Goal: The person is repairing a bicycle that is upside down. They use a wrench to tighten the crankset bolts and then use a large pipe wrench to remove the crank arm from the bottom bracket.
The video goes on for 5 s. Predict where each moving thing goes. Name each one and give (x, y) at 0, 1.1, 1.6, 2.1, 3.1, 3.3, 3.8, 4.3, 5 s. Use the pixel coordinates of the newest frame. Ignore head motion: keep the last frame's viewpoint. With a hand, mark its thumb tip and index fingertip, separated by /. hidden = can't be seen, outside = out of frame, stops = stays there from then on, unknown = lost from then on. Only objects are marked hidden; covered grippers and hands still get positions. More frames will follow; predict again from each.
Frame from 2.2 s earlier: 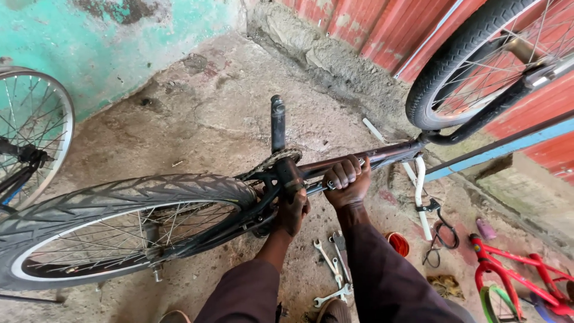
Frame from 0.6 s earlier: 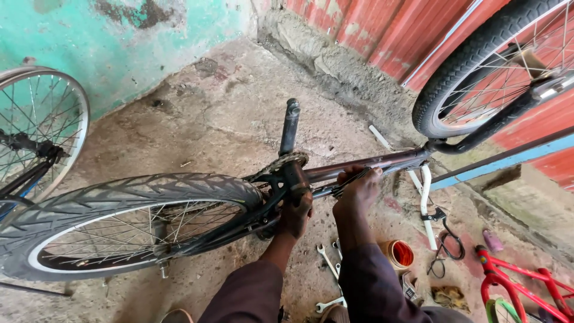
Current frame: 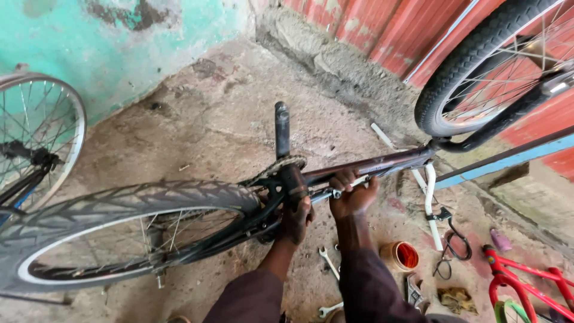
right hand: (378, 172)/(363, 172) (396, 173)/(371, 181) (382, 171)/(374, 181) (385, 175)/(371, 181) (403, 172)/(378, 178) (384, 169)/(369, 169) (388, 182)/(366, 172) (378, 170)/(369, 174) (370, 169)/(365, 175)

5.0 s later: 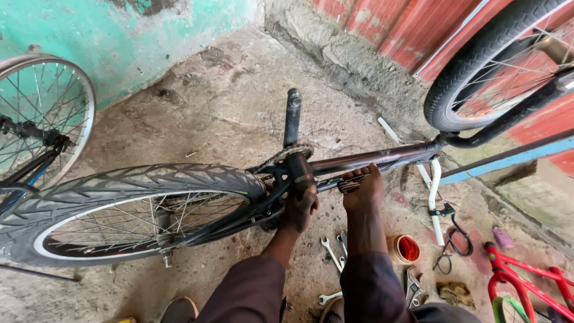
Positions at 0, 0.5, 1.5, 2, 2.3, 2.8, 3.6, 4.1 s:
small silver combination wrench: (353, 182) (369, 222) (397, 295) stops
black crank arm: hidden (307, 209) (305, 224) (303, 223) (302, 222) (310, 244) (320, 269) (320, 269)
left hand: (316, 190)/(318, 210) (293, 189)/(318, 203) (259, 220)/(240, 219) (259, 218)/(240, 216) (258, 218)/(238, 215) (256, 217)/(239, 208) (283, 178)/(273, 182) (275, 159)/(272, 150)
right hand: (377, 167)/(372, 173) (394, 187)/(381, 197) (309, 206)/(293, 202) (314, 211)/(298, 208) (319, 210)/(300, 211) (310, 239)/(294, 256) (307, 210)/(320, 206) (308, 215)/(317, 218)

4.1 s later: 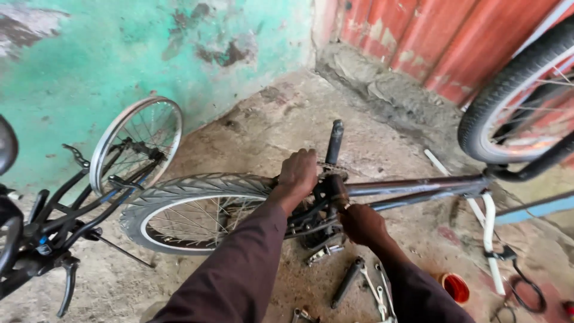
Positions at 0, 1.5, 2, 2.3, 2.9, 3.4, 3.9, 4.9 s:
black crank arm with sprocket: (334, 144) (324, 164) (338, 162) (298, 165) (293, 166) (337, 164) (333, 162) (322, 163)
left hand: (315, 168)/(313, 161) (314, 163)/(301, 171) (335, 159)/(326, 163) (354, 159)/(343, 163) (356, 167)/(347, 160) (357, 155)/(337, 153) (336, 153)/(331, 151) (322, 149)/(311, 163)
right hand: (341, 217)/(349, 223) (338, 211)/(349, 210) (340, 209)/(348, 209) (344, 209)/(350, 210) (346, 214)/(351, 212) (351, 216)/(356, 217) (344, 213)/(352, 215) (340, 212)/(347, 216)

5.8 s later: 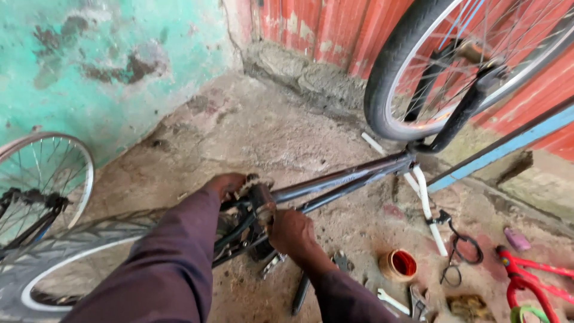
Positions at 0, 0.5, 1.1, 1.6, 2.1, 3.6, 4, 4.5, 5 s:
black crank arm with sprocket: (251, 179) (252, 185) (254, 185) (249, 185) (246, 190) (257, 185) stops
left hand: (248, 178)/(246, 188) (234, 206)/(246, 191) (240, 213)/(246, 193) (259, 194)/(253, 189) (213, 204)/(220, 204) (248, 173)/(247, 180) (255, 171)/(253, 180) (257, 172)/(254, 180) (259, 173)/(257, 181)
right hand: (273, 231)/(281, 232) (269, 239)/(279, 239) (273, 238)/(283, 242) (272, 214)/(279, 216) (273, 238)/(281, 239) (264, 229)/(265, 240) (258, 237)/(265, 245) (267, 231)/(266, 241) (269, 231)/(274, 246)

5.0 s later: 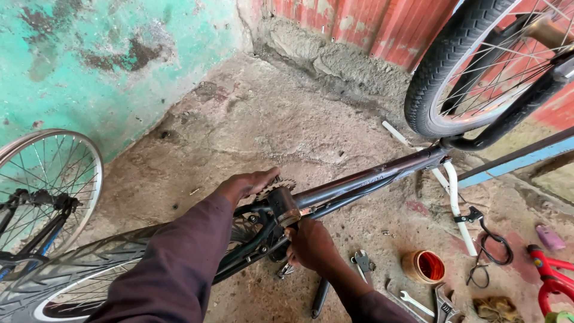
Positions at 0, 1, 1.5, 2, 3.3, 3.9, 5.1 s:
black BMX bicycle: (300, 200) (300, 200) (300, 200) (300, 200) (304, 195) (303, 186) (323, 191)
black crank arm with sprocket: (275, 180) (265, 163) (247, 170) (249, 167) (276, 180) stops
large adjustable wrench: (445, 306) (445, 306) (445, 306) (445, 306) (445, 306) (445, 306) (443, 322)
left hand: (278, 168)/(274, 175) (264, 144)/(264, 145) (226, 152)/(228, 146) (230, 151)/(229, 146) (182, 231)/(176, 216) (193, 215)/(178, 197) (313, 237)/(314, 200)
right hand: (289, 233)/(295, 247) (297, 238)/(307, 240) (297, 238)/(307, 236) (300, 240)/(309, 244) (520, 92)/(540, 82) (527, 127)/(552, 122) outside

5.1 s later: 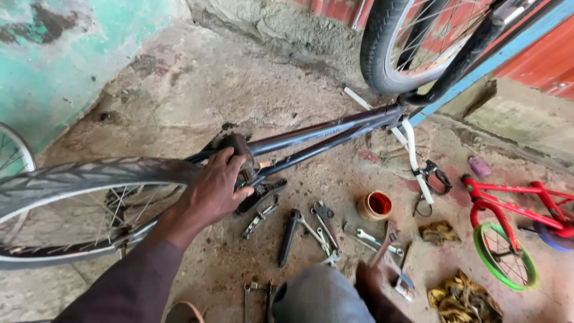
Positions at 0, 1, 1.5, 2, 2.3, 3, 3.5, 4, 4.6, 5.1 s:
black BMX bicycle: (257, 148) (245, 151) stops
large adjustable wrench: (381, 253) (272, 297) (220, 246) (217, 236) (219, 239) (229, 237) (223, 232) (244, 234) (213, 229) (202, 220)
long black-handled pipe wrench: hidden hidden hidden hidden hidden hidden hidden hidden (231, 300) (238, 286)
left hand: (246, 191)/(243, 155) (277, 214)/(289, 227) (232, 224)/(232, 240) (223, 239)/(221, 254) (229, 244)/(217, 262) (232, 256)/(224, 259) (233, 252)/(216, 264) (236, 263)/(231, 256) (205, 242)/(196, 242) (178, 235)/(166, 234)
right hand: (363, 265)/(362, 276) (261, 312)/(260, 299) (295, 249)/(301, 250) (293, 238)/(293, 234) (296, 233)/(299, 234) (331, 201)/(324, 185) (333, 229)/(334, 230) (274, 213)/(252, 237) (234, 242)/(225, 255) (228, 232)/(226, 246)

